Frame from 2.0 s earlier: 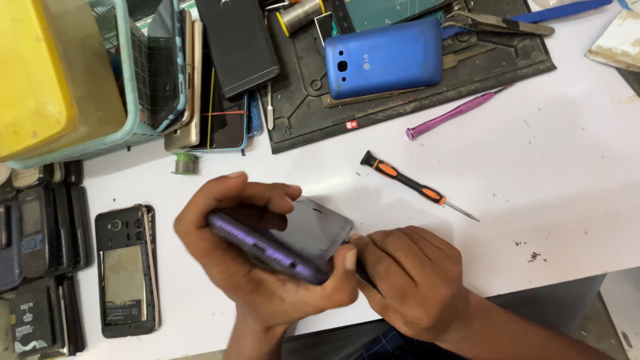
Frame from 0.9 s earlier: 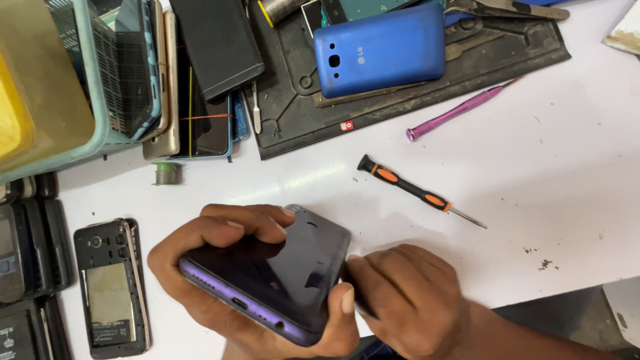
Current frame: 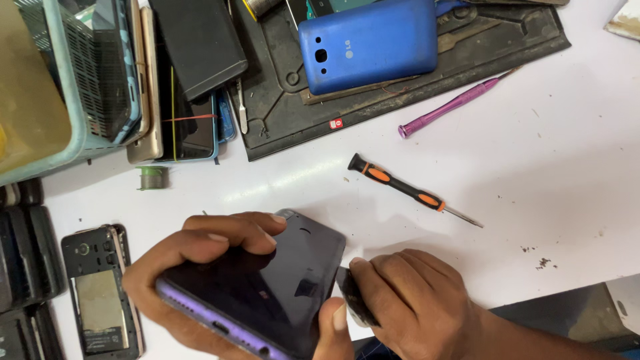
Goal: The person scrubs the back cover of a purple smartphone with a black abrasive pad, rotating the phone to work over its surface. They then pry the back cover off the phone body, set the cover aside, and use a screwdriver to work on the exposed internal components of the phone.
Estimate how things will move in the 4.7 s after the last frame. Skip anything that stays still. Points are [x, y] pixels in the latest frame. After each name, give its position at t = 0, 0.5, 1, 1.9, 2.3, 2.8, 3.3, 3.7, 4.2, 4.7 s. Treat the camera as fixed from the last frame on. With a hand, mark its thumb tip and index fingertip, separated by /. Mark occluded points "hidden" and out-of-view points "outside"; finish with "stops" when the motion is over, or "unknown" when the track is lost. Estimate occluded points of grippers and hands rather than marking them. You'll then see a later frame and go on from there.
purple smartphone body: [250, 292] [254, 292] [264, 288] [260, 290] [261, 291] [268, 287] [282, 279] [285, 279] stops
purple phone back cover: [260, 283] [264, 285] [273, 283] [269, 287] [269, 287] [276, 284] [286, 277] [289, 278] stops
thin black pad: [355, 296] [359, 308] [359, 310] [362, 302] [362, 297] [359, 288] [362, 299] stops
left hand: [335, 269]/[212, 244] [342, 277]/[215, 248] [260, 295]/[225, 245] [241, 297]/[216, 246] [326, 298]/[220, 253] [269, 321]/[228, 257] [232, 304]/[232, 272] [221, 304]/[229, 272] [209, 307]/[231, 272] [212, 307]/[234, 270]
right hand: [359, 292]/[362, 261] [341, 307]/[356, 277] [341, 313]/[360, 269] [350, 307]/[362, 268] [373, 295]/[370, 262] [372, 294]/[371, 263] [382, 291]/[379, 271] [379, 297]/[371, 269] [374, 297]/[373, 272] [382, 287]/[379, 264]

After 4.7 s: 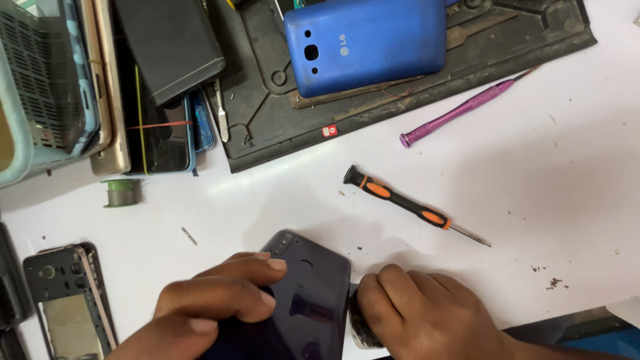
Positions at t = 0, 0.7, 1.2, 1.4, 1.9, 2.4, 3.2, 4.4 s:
purple smartphone body: [280, 310] [245, 330] [269, 231] [284, 206] [274, 216] [280, 216] [279, 216] [284, 206]
purple phone back cover: [284, 308] [255, 311] [273, 228] [287, 205] [278, 216] [285, 215] [299, 210] [310, 200]
thin black pad: [361, 320] [368, 293] [416, 321] [401, 303] [416, 323] [394, 318] [362, 292] [393, 322]
left hand: [195, 350]/[219, 307] [357, 311]/[228, 238] [263, 222]/[254, 172] [299, 204]/[272, 152] [278, 215]/[280, 153] [291, 222]/[267, 167] [321, 225]/[263, 169] [323, 213]/[274, 167]
right hand: [379, 302]/[376, 279] [378, 320]/[373, 297] [377, 304]/[383, 286] [382, 307]/[384, 297] [381, 322]/[373, 287] [357, 318]/[359, 296] [352, 303]/[366, 302] [359, 318]/[350, 294]

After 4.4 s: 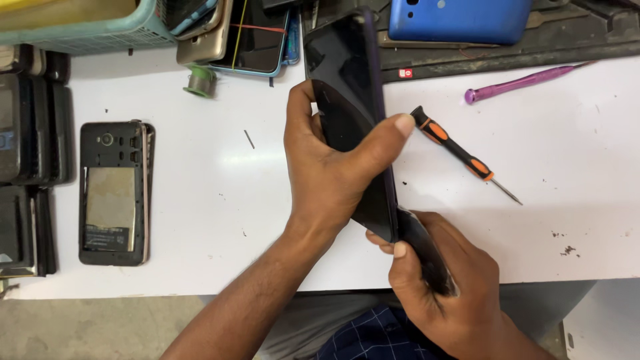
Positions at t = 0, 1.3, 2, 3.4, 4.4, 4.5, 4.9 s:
purple smartphone body: [355, 125] [323, 141] [294, 146] [312, 144] [374, 143] [376, 141] [383, 133]
purple phone back cover: [380, 125] [339, 134] [321, 143] [346, 134] [414, 137] [420, 135] [435, 125]
thin black pad: [425, 250] [422, 243] [478, 187] hidden hidden hidden hidden
left hand: [398, 128]/[349, 95] [311, 100]/[355, 90] [277, 108]/[360, 86] [309, 127]/[368, 90] [349, 117]/[414, 120] [352, 113]/[409, 130] [362, 112]/[413, 133]
right hand: [395, 239]/[386, 225] [399, 228]/[402, 207] [460, 181]/[453, 169] [310, 204]/[386, 124] [422, 165]/[412, 121] [429, 160]/[416, 114] [452, 154]/[433, 118]

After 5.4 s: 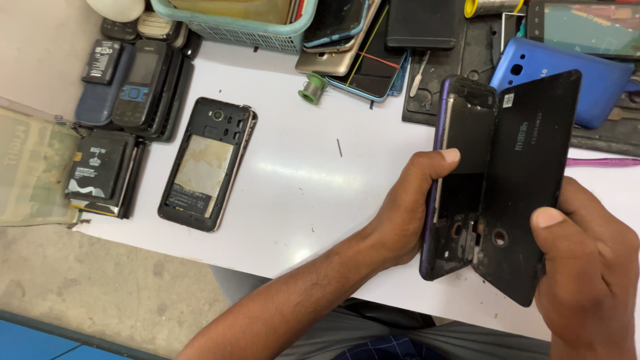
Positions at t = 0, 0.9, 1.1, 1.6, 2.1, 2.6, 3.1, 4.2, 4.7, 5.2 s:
purple smartphone body: [459, 180] [455, 182] [453, 183] [452, 182] [449, 187] [422, 192] [506, 173] [467, 186] stops
purple phone back cover: [524, 185] [532, 187] [537, 189] [543, 188] [486, 190] [463, 186] [572, 171] [578, 201] [581, 199] [583, 198]
left hand: [450, 155]/[490, 187] [436, 154]/[487, 185] [432, 153]/[488, 180] [428, 154]/[488, 186] [437, 172]/[494, 165] [457, 157]/[492, 159] [512, 209]/[498, 127] [481, 218]/[503, 170] [474, 223]/[479, 232] [473, 227]/[484, 226]
right hand: [549, 218]/[515, 189] [570, 219]/[520, 194] [581, 219]/[522, 194] [591, 215]/[526, 200] [475, 223]/[506, 172] [531, 182]/[544, 143] [545, 177]/[561, 155] [550, 177]/[542, 189] [554, 172]/[543, 185] [555, 171]/[543, 172]

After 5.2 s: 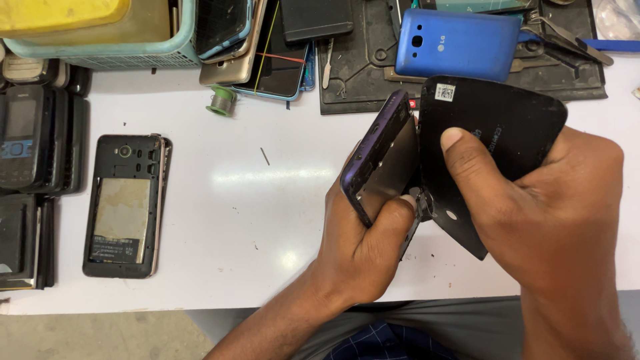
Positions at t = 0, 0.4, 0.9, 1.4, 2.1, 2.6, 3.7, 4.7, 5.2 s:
purple smartphone body: [385, 168] [382, 170] [375, 167] [373, 171] [338, 190] [348, 179] [361, 184] [327, 196] [288, 180]
purple phone back cover: [483, 155] [485, 151] [449, 152] [474, 144] [365, 169] [370, 151] [419, 140] [353, 177] [285, 167]
left hand: [397, 205]/[408, 202] [399, 203]/[403, 220] [395, 194]/[400, 223] [393, 197]/[387, 235] [335, 146]/[355, 117] [383, 182]/[406, 171] [400, 207]/[409, 178] [379, 219]/[380, 147] [286, 181]/[327, 146]
right hand: [454, 135]/[446, 137] [460, 134]/[451, 136] [425, 167]/[428, 180] [448, 156]/[455, 184] [434, 240]/[440, 196] [444, 242]/[445, 204] [466, 217]/[468, 231] [445, 251]/[448, 217] [396, 228]/[417, 163]

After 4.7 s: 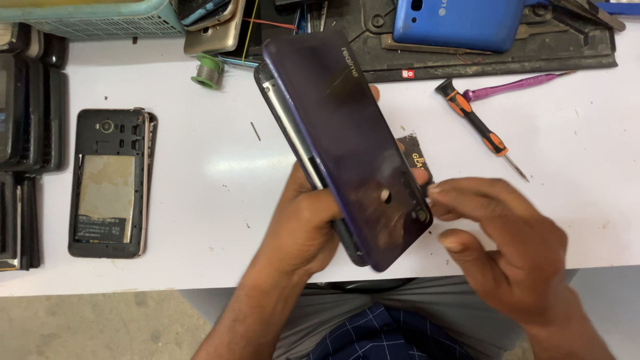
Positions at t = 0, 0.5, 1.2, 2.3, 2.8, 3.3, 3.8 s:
purple smartphone body: [320, 170] [278, 151] [297, 135] [286, 111] [303, 131] [322, 146] [320, 150]
purple phone back cover: [348, 150] [275, 137] [297, 130] [286, 106] [303, 128] [322, 144] [320, 147]
thin black pad: [416, 160] [407, 168] [401, 231] [483, 245] [496, 149] [474, 8] [472, 22]
left hand: [374, 194]/[376, 118] [276, 152]/[320, 116] [297, 108]/[318, 114] [288, 91]/[305, 90] [314, 107]/[325, 100] [337, 121]/[342, 103] [342, 130]/[349, 103]
right hand: [443, 226]/[446, 192] [393, 206]/[415, 137] [427, 262]/[402, 226] [462, 253]/[453, 239] [495, 166]/[474, 166] [450, 39]/[428, 58] [439, 54]/[419, 72]

